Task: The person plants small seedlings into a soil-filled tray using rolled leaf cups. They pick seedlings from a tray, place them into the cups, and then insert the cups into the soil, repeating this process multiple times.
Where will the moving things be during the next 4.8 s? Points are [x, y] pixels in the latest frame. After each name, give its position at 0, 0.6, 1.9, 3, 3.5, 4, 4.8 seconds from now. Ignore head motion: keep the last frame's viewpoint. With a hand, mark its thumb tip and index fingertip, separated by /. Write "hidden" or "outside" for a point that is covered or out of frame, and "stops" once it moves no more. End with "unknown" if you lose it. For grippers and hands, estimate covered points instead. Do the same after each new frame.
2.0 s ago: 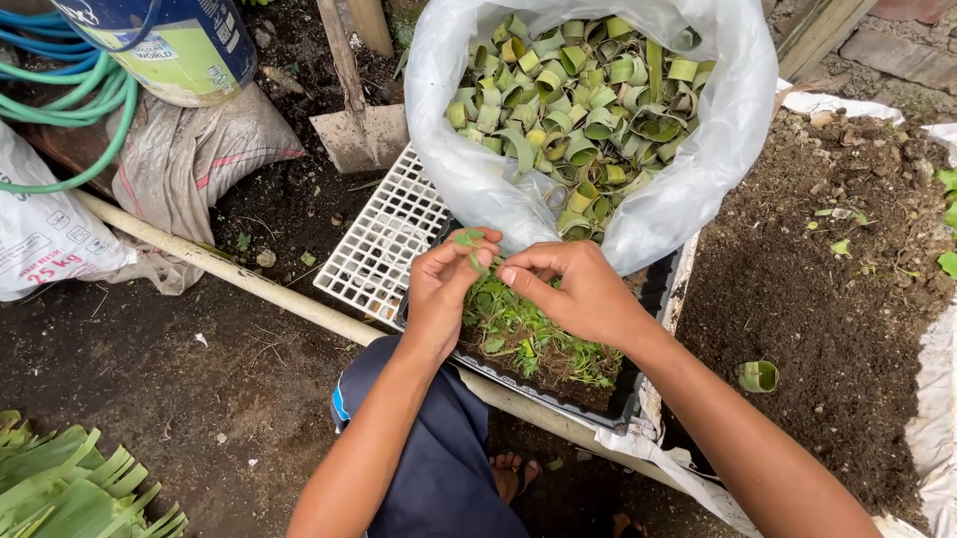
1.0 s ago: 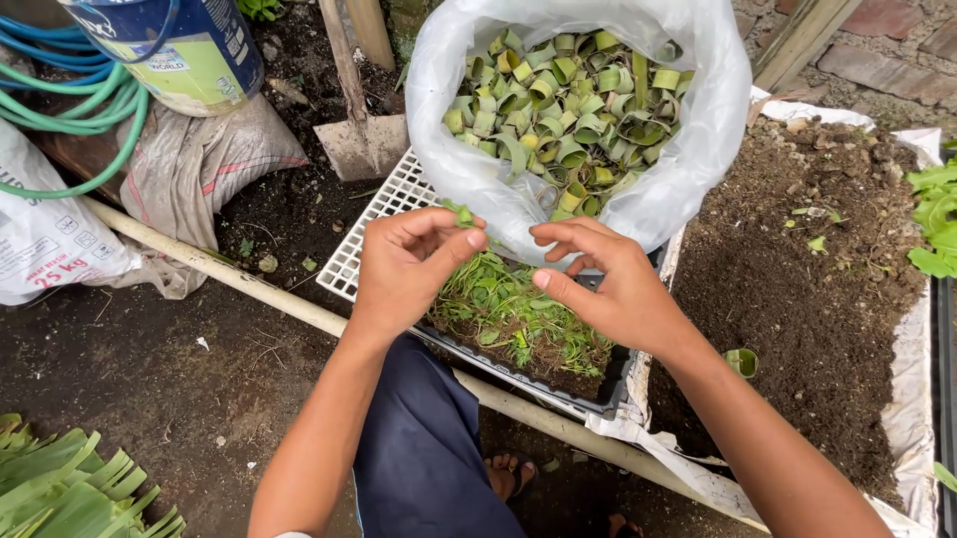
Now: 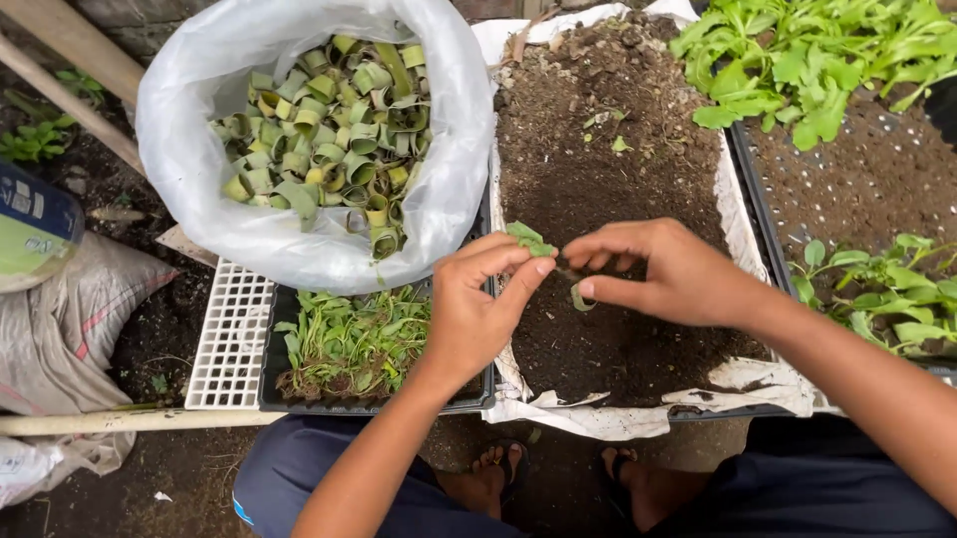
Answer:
small green seedling: [534, 242] [582, 252] [573, 241] [582, 259] [584, 261] [570, 254] [569, 255]
left hand: [548, 257]/[556, 266] [586, 271]/[587, 277] [572, 264]/[576, 276] [573, 280]/[585, 261] [570, 283]/[585, 262] [562, 271]/[571, 254] [562, 274]/[571, 259]
right hand: [584, 283]/[560, 260] [656, 293]/[650, 276] [601, 296]/[591, 280] [631, 331]/[591, 299] [623, 329]/[589, 305] [588, 298]/[575, 274] [588, 293]/[578, 271]

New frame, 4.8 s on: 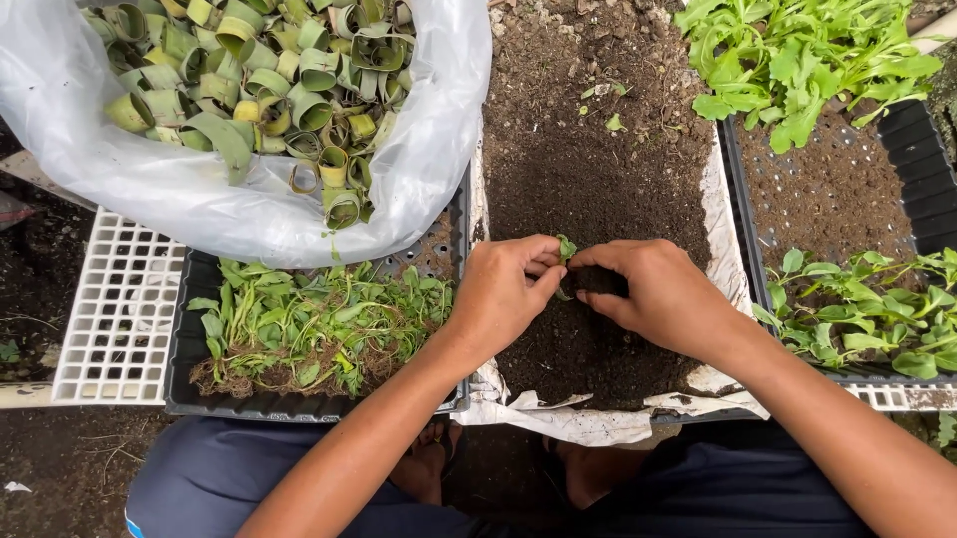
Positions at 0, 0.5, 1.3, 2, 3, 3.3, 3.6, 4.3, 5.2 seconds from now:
small green seedling: [567, 248] [556, 250] [560, 256] [576, 266] [818, 252] outside [954, 234] [945, 239] [941, 258]
rolled leaf cup: [565, 288] [565, 288] hidden hidden [772, 263] outside [916, 252] hidden hidden
left hand: [556, 270]/[568, 253] [553, 269]/[565, 255] [556, 276]/[567, 264] [569, 283]/[576, 254] [772, 281]/[795, 196] [603, 285]/[600, 199] [549, 269]/[537, 195] [573, 284]/[567, 209] [587, 298]/[585, 219]
right hand: [587, 294]/[575, 268] [593, 325]/[563, 276] [604, 330]/[566, 287] [577, 312]/[572, 277] [755, 290]/[744, 244] [938, 252]/[943, 240] [921, 285]/[903, 269] [903, 290]/[899, 277] [915, 311]/[896, 285]

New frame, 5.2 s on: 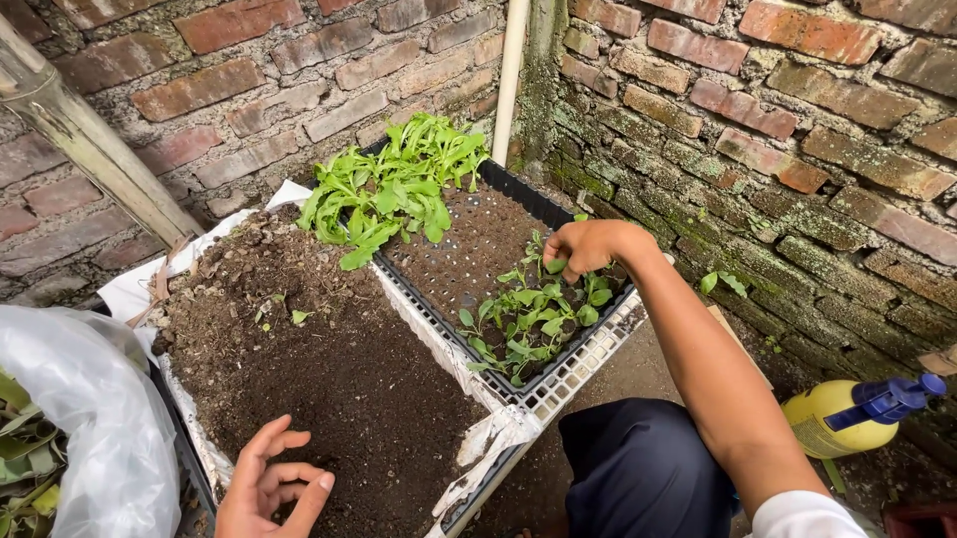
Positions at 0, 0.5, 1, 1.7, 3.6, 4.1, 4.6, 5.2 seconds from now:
left hand: [328, 475]/[288, 417] [330, 477]/[290, 420] [335, 479]/[296, 417] [340, 471]/[305, 402] outside outside outside outside
right hand: [568, 281]/[551, 272] [538, 263]/[554, 261] [541, 266]/[555, 260] [487, 263]/[469, 247] unknown

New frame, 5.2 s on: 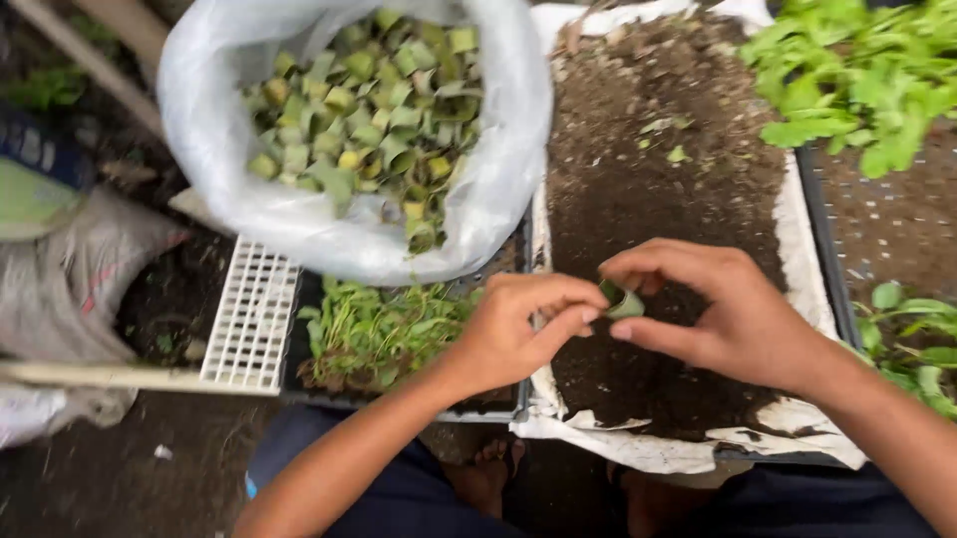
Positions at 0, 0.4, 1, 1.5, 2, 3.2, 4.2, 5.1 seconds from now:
rolled leaf cup: [622, 300] [618, 279] [629, 310] stops
broad-leaved green seedling: hidden hidden hidden hidden [350, 321] [289, 337] [436, 253] [577, 354]
left hand: [591, 310]/[602, 307] [554, 314]/[553, 279] [335, 332]/[328, 324] [307, 326]/[304, 329] [330, 323]/[325, 300] [281, 329]/[280, 324] [373, 305]/[371, 284] [587, 398]/[577, 325]
right hand: [616, 335]/[603, 280] [628, 307]/[620, 269] [653, 336]/[630, 286] [653, 333]/[632, 290] [653, 330]/[633, 288] [657, 328]/[634, 285] [435, 282]/[428, 274] [610, 343]/[604, 330]

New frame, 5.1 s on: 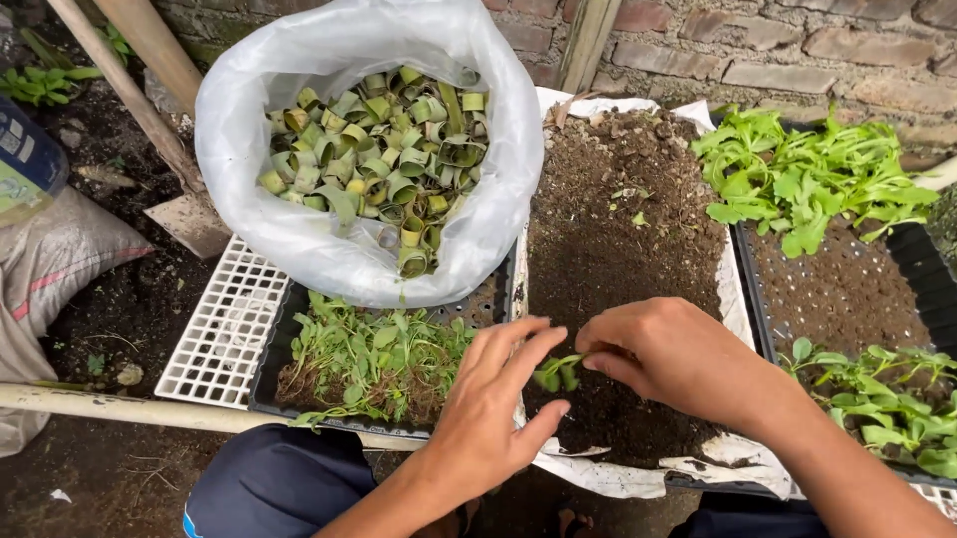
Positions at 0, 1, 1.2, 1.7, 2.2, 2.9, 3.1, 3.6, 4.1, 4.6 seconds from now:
rolled leaf cup: [599, 347] [599, 347] [599, 347] [599, 347] [589, 322] [597, 330] stops
broad-leaved green seedling: [558, 372] [603, 336] [578, 354] [571, 271] [565, 279] [591, 297] [591, 304] [586, 309] stops
left hand: [568, 406]/[563, 338] [642, 390]/[641, 378] [604, 372]/[606, 357] [602, 286]/[595, 288] [587, 287]/[579, 299] [600, 301]/[604, 307] [597, 310]/[605, 312] [594, 322]/[596, 314] stops
right hand: [588, 362]/[582, 352] [631, 360]/[628, 352] [629, 381]/[627, 375] [630, 344]/[623, 299] [595, 338]/[588, 316] [587, 353]/[597, 328] [589, 355]/[598, 324] [619, 400]/[628, 349] [630, 388]/[613, 364] [622, 336]/[616, 289]

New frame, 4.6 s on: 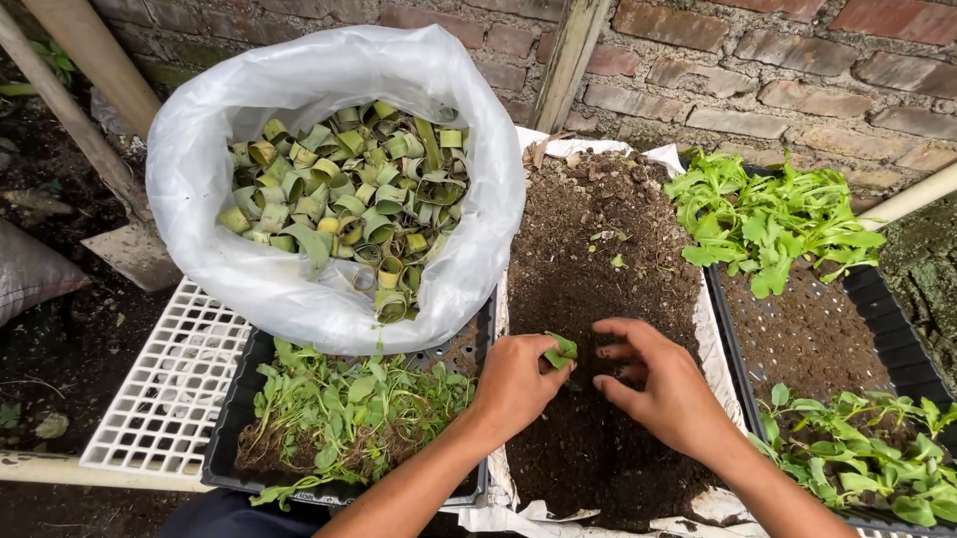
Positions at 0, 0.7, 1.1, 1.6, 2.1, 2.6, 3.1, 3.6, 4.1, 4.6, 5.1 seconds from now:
broad-leaved green seedling: [559, 351] [556, 348] [561, 356] [560, 351] [559, 357] [558, 357] [563, 361] [565, 362] [560, 365] [541, 337] [555, 351]
left hand: [573, 367]/[577, 352] [570, 367]/[574, 349] [568, 368]/[579, 353] [568, 367]/[573, 350] [569, 362]/[575, 343] [567, 368]/[573, 352] [567, 368]/[575, 350] [567, 369]/[575, 349] [568, 377]/[576, 352] [549, 351]/[552, 327] [557, 359]/[566, 338]
right hand: [604, 381]/[597, 331] [603, 416]/[585, 387] [578, 490]/[551, 461] [595, 390]/[584, 350] [580, 419]/[573, 365] [604, 424]/[577, 370] [579, 396]/[577, 368] [584, 411]/[581, 378] [585, 419]/[582, 375] [581, 440]/[579, 403] [600, 376]/[586, 353]

